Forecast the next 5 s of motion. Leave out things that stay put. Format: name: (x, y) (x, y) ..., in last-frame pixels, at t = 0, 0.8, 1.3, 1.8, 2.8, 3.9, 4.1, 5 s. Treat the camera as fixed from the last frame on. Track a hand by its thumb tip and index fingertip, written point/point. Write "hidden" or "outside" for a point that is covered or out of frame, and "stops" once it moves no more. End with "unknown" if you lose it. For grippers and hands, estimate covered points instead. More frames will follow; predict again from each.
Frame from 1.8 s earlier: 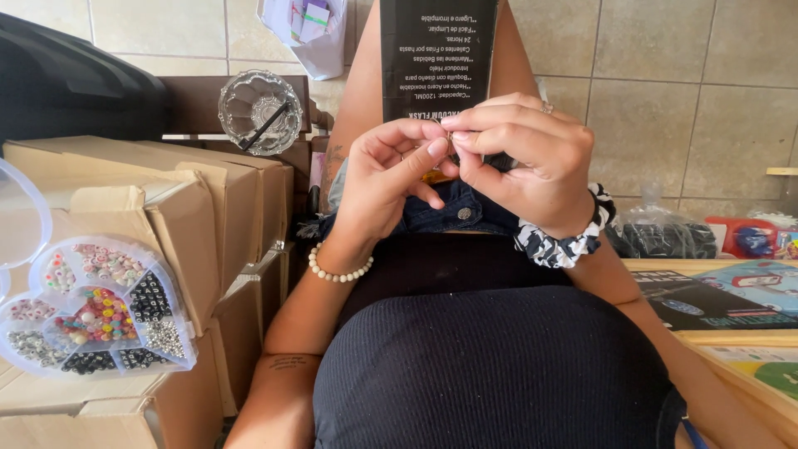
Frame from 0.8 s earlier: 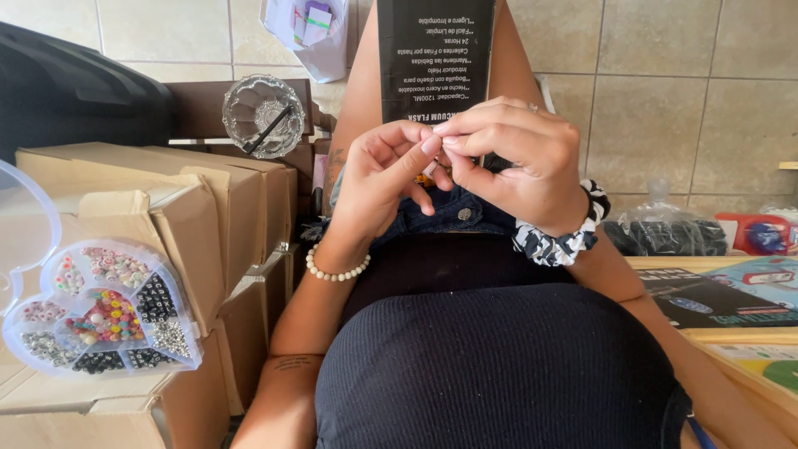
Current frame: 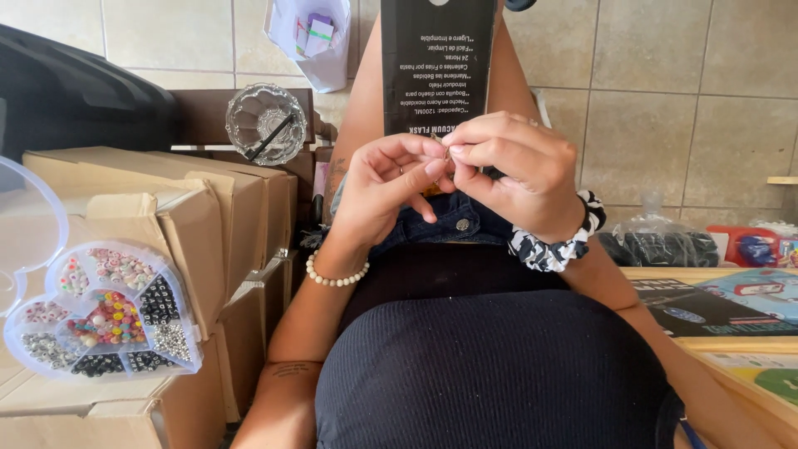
thin clear beading string: (448, 152) (450, 133) (452, 141) (460, 145) (461, 143) (451, 147) (455, 137) (441, 143)
left hand: (439, 163)/(444, 153) (439, 155)/(438, 147) (443, 157)/(441, 159) (447, 166)/(445, 168) (448, 182)/(452, 182) (442, 160)/(436, 142) (441, 156)/(439, 151) (412, 136)/(432, 138)
right hand: (454, 146)/(457, 163) (468, 125)/(469, 122) (462, 129)/(462, 132) (470, 131)/(476, 129) (481, 120)/(478, 119) (465, 125)/(467, 126) (470, 114)/(473, 118) (456, 129)/(456, 133)

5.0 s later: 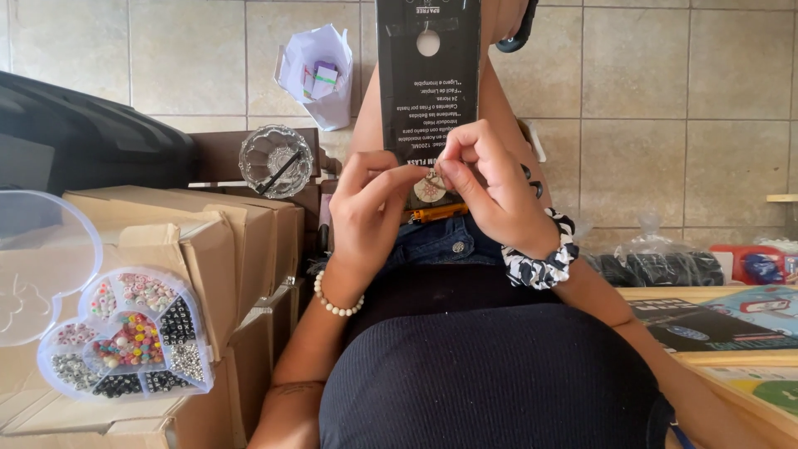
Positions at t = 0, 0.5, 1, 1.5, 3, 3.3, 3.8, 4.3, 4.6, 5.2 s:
thin clear beading string: (431, 172) (443, 164) (437, 179) (441, 164) (431, 187) (427, 187) (427, 193) (428, 200) (426, 198) (432, 185)
left hand: (406, 167)/(423, 168) (431, 180)/(438, 158) (430, 184)/(414, 151) (409, 171)/(415, 185) (428, 193)/(424, 184) (426, 192)/(421, 169) (427, 203)/(426, 188) (433, 209)/(435, 195) (431, 208)/(435, 195) (434, 194)/(430, 183)
right hand: (444, 159)/(445, 163) (452, 156)/(454, 158) (454, 165)/(458, 163) (467, 146)/(473, 146) (435, 182)/(435, 186) (430, 193)/(437, 190) (420, 198)/(425, 199) (428, 197)/(432, 199) (423, 198)/(427, 201) (435, 178)/(441, 177)

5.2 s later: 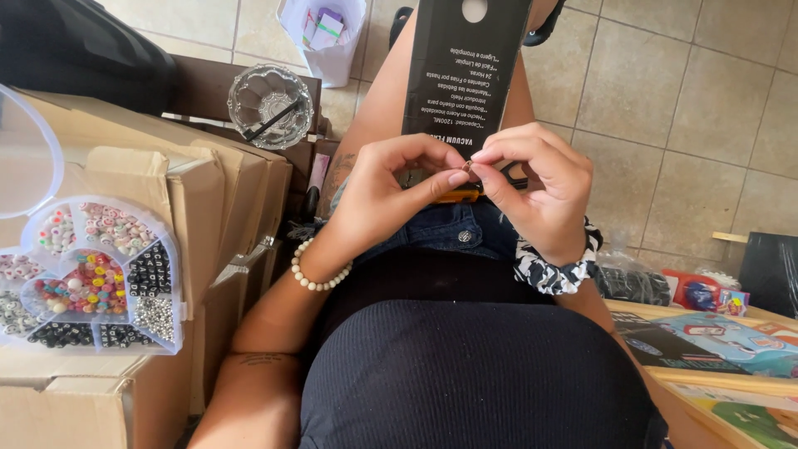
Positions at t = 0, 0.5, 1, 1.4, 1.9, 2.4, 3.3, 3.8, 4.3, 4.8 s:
left hand: (468, 176)/(464, 163) (463, 165)/(460, 152) (458, 163)/(461, 159) (461, 164)/(460, 157) (456, 172)/(455, 158) (460, 168)/(459, 164) (456, 170)/(456, 166) (457, 173)/(461, 166) stops
right hand: (474, 158)/(480, 158) (475, 159)/(475, 152) (477, 158)/(477, 156) (479, 159)/(480, 151) (472, 165)/(477, 156) (476, 163)/(477, 162) (468, 167)/(469, 166) stops

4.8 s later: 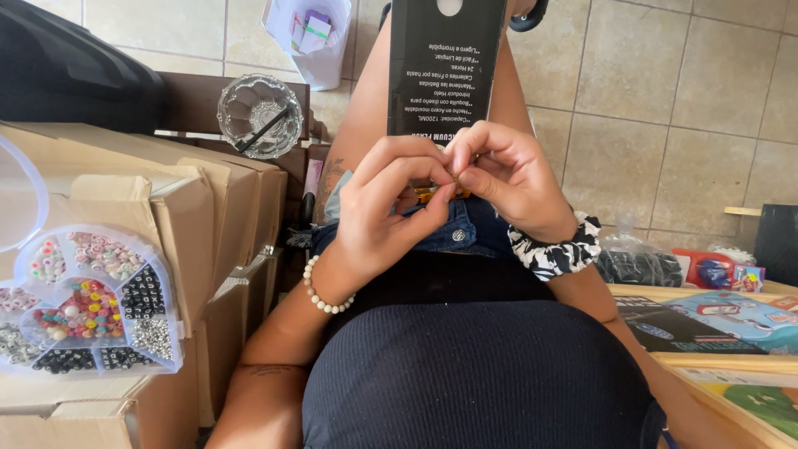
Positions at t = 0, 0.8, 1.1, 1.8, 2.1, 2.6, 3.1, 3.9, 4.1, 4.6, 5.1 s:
thin clear beading string: (454, 180) (462, 167) (462, 163) (466, 162) (465, 162) (475, 155) (468, 161) (458, 164) (455, 167) (456, 175) (447, 194)
left hand: (447, 176)/(449, 177) (455, 181)/(454, 181) (462, 185)/(457, 185) (457, 190)/(462, 190) (455, 189)/(460, 189) (467, 175)/(460, 169) (456, 174)/(454, 179) (452, 170)/(441, 164) (445, 166)/(437, 160) (449, 171)/(448, 160) (451, 187)/(440, 156)
right hand: (457, 171)/(459, 167) (473, 153)/(467, 151) (479, 153)/(468, 147) (479, 139)/(466, 138) (479, 136)/(467, 138) (491, 134)/(484, 132) (492, 125)/(485, 131) (466, 159)/(474, 156) (464, 159)/(471, 150) (463, 165)/(477, 130) (458, 180)/(464, 186)

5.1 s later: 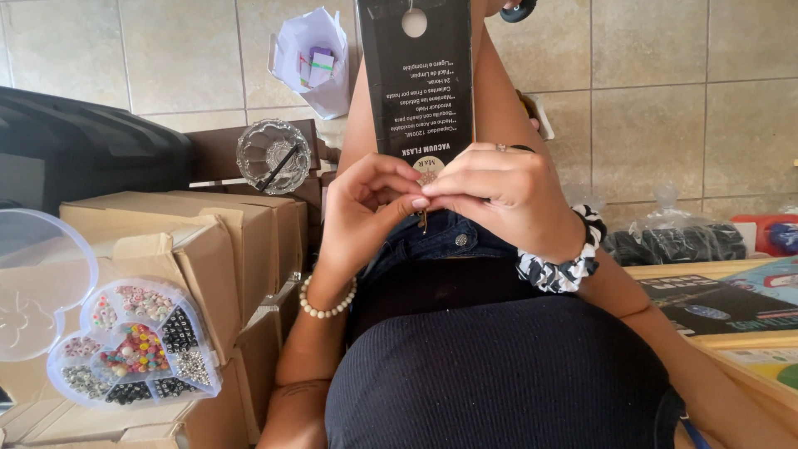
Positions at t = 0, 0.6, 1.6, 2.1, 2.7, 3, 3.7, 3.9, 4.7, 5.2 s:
thin clear beading string: (424, 206) (431, 211) (426, 210) (433, 208) (429, 208) (432, 205) (440, 208) stops
left hand: (431, 198)/(416, 171) (433, 205)/(427, 189) (420, 205)/(425, 204) (429, 209)/(429, 202) (424, 205)/(426, 197) (427, 203)/(427, 195) (432, 209)/(437, 206) (429, 209)/(436, 207) (427, 212)/(436, 212) (434, 224)/(439, 227)
right hand: (427, 192)/(432, 197) (425, 191)/(436, 197) (423, 217)/(432, 217) (432, 203)/(436, 200) (427, 206)/(429, 191) (432, 203)/(436, 194) (443, 208)/(447, 196) (444, 209)/(450, 198) (438, 194)/(432, 189) (439, 197)/(437, 191)

